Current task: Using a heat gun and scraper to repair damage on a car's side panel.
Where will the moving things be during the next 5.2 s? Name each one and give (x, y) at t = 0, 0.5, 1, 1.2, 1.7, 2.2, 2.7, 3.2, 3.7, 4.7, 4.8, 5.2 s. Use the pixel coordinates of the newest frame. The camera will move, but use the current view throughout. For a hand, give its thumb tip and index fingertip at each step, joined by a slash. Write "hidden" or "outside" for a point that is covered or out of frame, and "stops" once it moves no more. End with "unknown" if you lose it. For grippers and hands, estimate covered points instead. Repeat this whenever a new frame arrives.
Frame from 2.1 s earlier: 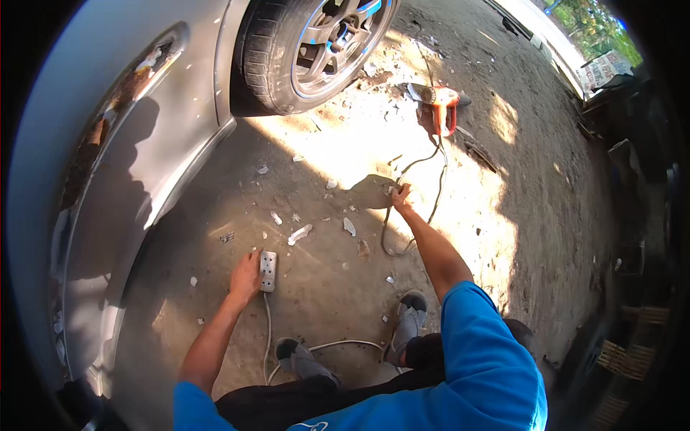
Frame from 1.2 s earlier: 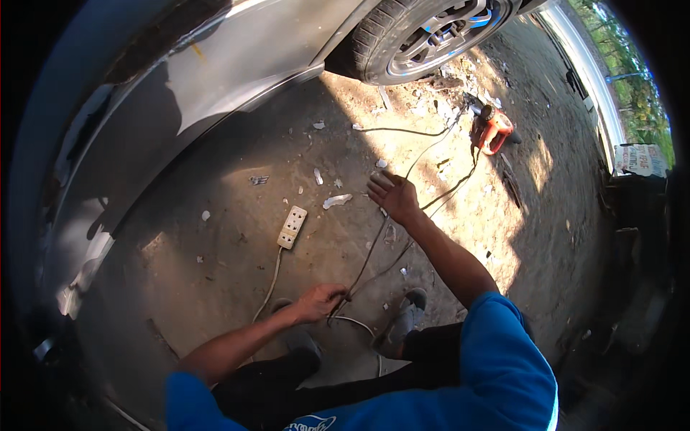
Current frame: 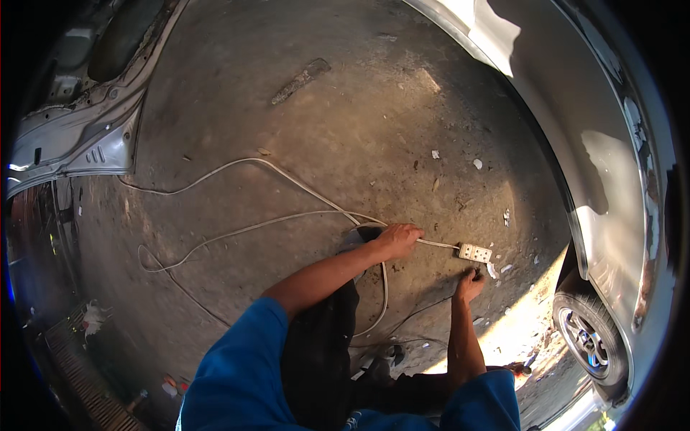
red heat gun: (520, 370) (520, 370) (520, 370) (520, 370) (520, 370) (520, 370) (506, 372) (508, 375) (491, 358) (523, 355) (521, 357) (511, 363)
metal scraper with wrapped handle: (300, 82) (300, 82) (300, 82) (300, 82) (300, 82) (300, 82) (300, 82) (300, 82) (300, 82) (319, 76) (303, 74) (308, 76)
black power cord with plug: (475, 274) (470, 209) (477, 200) stops
left hand: (414, 242)/(419, 234) (406, 216)/(408, 209) (393, 215)/(393, 206) (392, 213)/(392, 206) (392, 191)/(393, 185) (397, 218)/(401, 213) (316, 201)/(321, 195) (304, 216)/(307, 205) (275, 230)/(275, 221) (291, 103)/(291, 86) (288, 102)/(285, 83) (291, 93)/(290, 81)
right hand: (471, 265)/(477, 273) (468, 212)/(473, 206) (478, 198)/(485, 205) (472, 194)/(481, 198) (497, 269)/(490, 273) (480, 339)/(485, 344) (496, 364)/(502, 371) (493, 359)/(496, 370) (482, 344)/(478, 351) (496, 368)/(494, 367) unknown

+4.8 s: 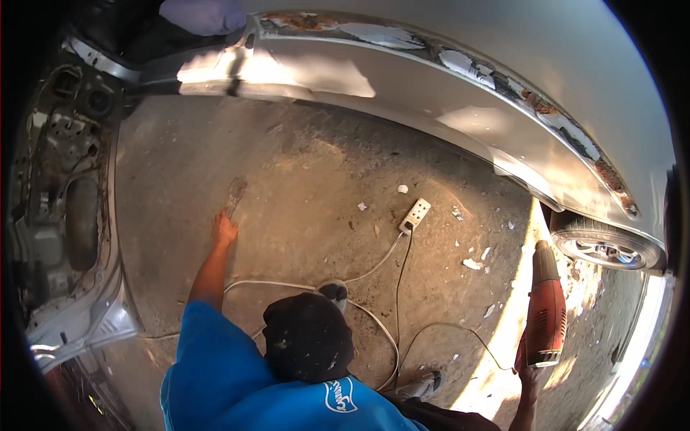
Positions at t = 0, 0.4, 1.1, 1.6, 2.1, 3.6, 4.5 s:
red heat gun: (550, 318) (543, 327) (568, 287) (564, 310) (569, 329) (521, 290) (626, 309)
metal scraper with wrapped handle: (234, 198) (239, 197) (428, 133) (505, 96) (522, 96) (553, 161) (582, 237)
left hand: (236, 224)/(226, 210) (235, 215)/(229, 206) (358, 150)/(403, 98) (481, 114)/(506, 79) (511, 117)/(539, 85) (567, 189)/(588, 171) (553, 251)/(568, 234)

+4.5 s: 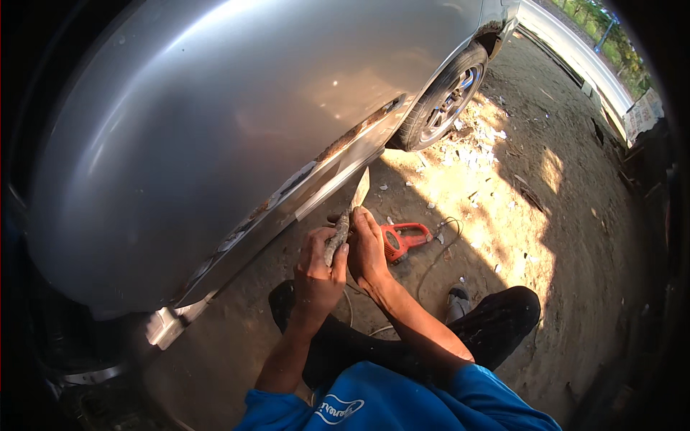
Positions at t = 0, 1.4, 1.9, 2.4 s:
metal scraper with wrapped handle: (347, 215) (340, 195) (418, 218) (457, 236)
left hand: (341, 245)/(335, 231) (110, 56)/(79, 55) unknown
right hand: (365, 209)/(351, 206) (333, 200)/(340, 181) (435, 277)/(439, 231) (482, 252)/(466, 225)

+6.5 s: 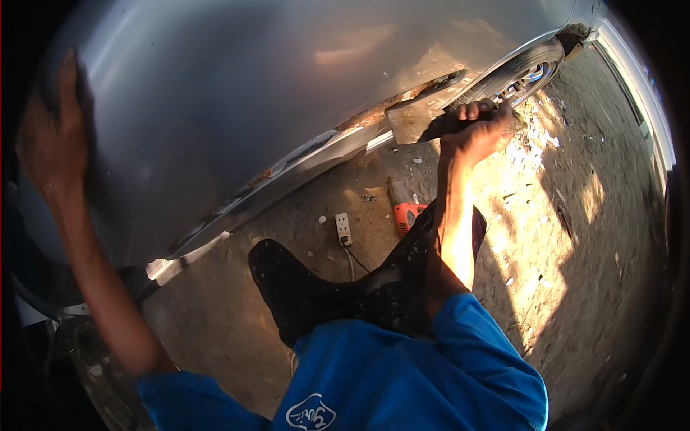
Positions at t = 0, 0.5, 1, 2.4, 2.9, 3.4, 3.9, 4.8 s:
metal scraper with wrapped handle: (433, 122) (400, 128) (435, 144) (381, 133) (392, 137) (338, 204) (332, 174) (361, 152)
right hand: (494, 95)/(484, 104) (473, 87)/(464, 95) (495, 176)/(482, 146) (386, 161)/(395, 140) (387, 161)/(397, 142) (328, 222)/(343, 189) (342, 178)/(345, 149) (358, 166)/(372, 139)

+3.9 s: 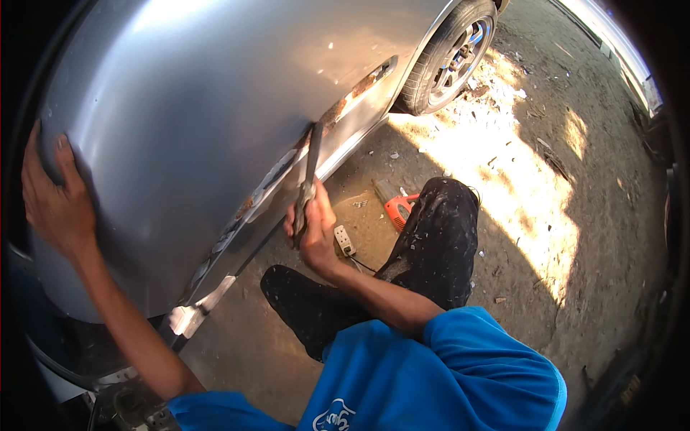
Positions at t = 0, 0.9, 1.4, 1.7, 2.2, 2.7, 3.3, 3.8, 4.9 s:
metal scraper with wrapped handle: (307, 185) (328, 159) (358, 122) (357, 115) (369, 95) (344, 145) (350, 135) (374, 96) (370, 136)
right hand: (315, 186)/(313, 160) (327, 171)/(335, 145) (344, 141)/(350, 119) (361, 126)/(367, 109) (361, 114)/(368, 96) (350, 137)/(355, 114) (353, 131)/(356, 111) (367, 117)/(367, 98) (369, 164)/(377, 137)

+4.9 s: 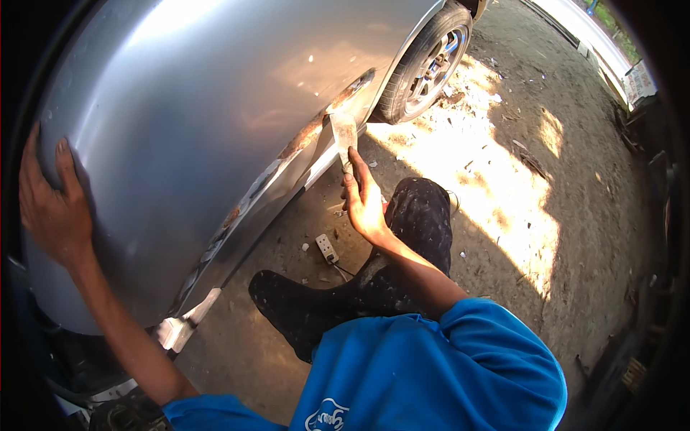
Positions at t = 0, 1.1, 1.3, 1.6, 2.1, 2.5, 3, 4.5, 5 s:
metal scraper with wrapped handle: (346, 148) (361, 126) (361, 119) (360, 117) (356, 108) (356, 118) (336, 132) (308, 191) (296, 183)
left hand: (61, 147)/(40, 133) (44, 169)/(30, 151) (44, 174)/(30, 153) (46, 176)/(32, 154) (47, 171)/(32, 155) (45, 173)/(31, 153) (52, 166)/(37, 147) unknown
right hand: (346, 174)/(353, 148) (364, 147)/(367, 124) (366, 145)/(367, 121) (372, 143)/(370, 121) (368, 140)/(367, 117) (366, 144)/(366, 122) (353, 161)/(349, 138) (320, 218)/(312, 195) (313, 214)/(303, 189)

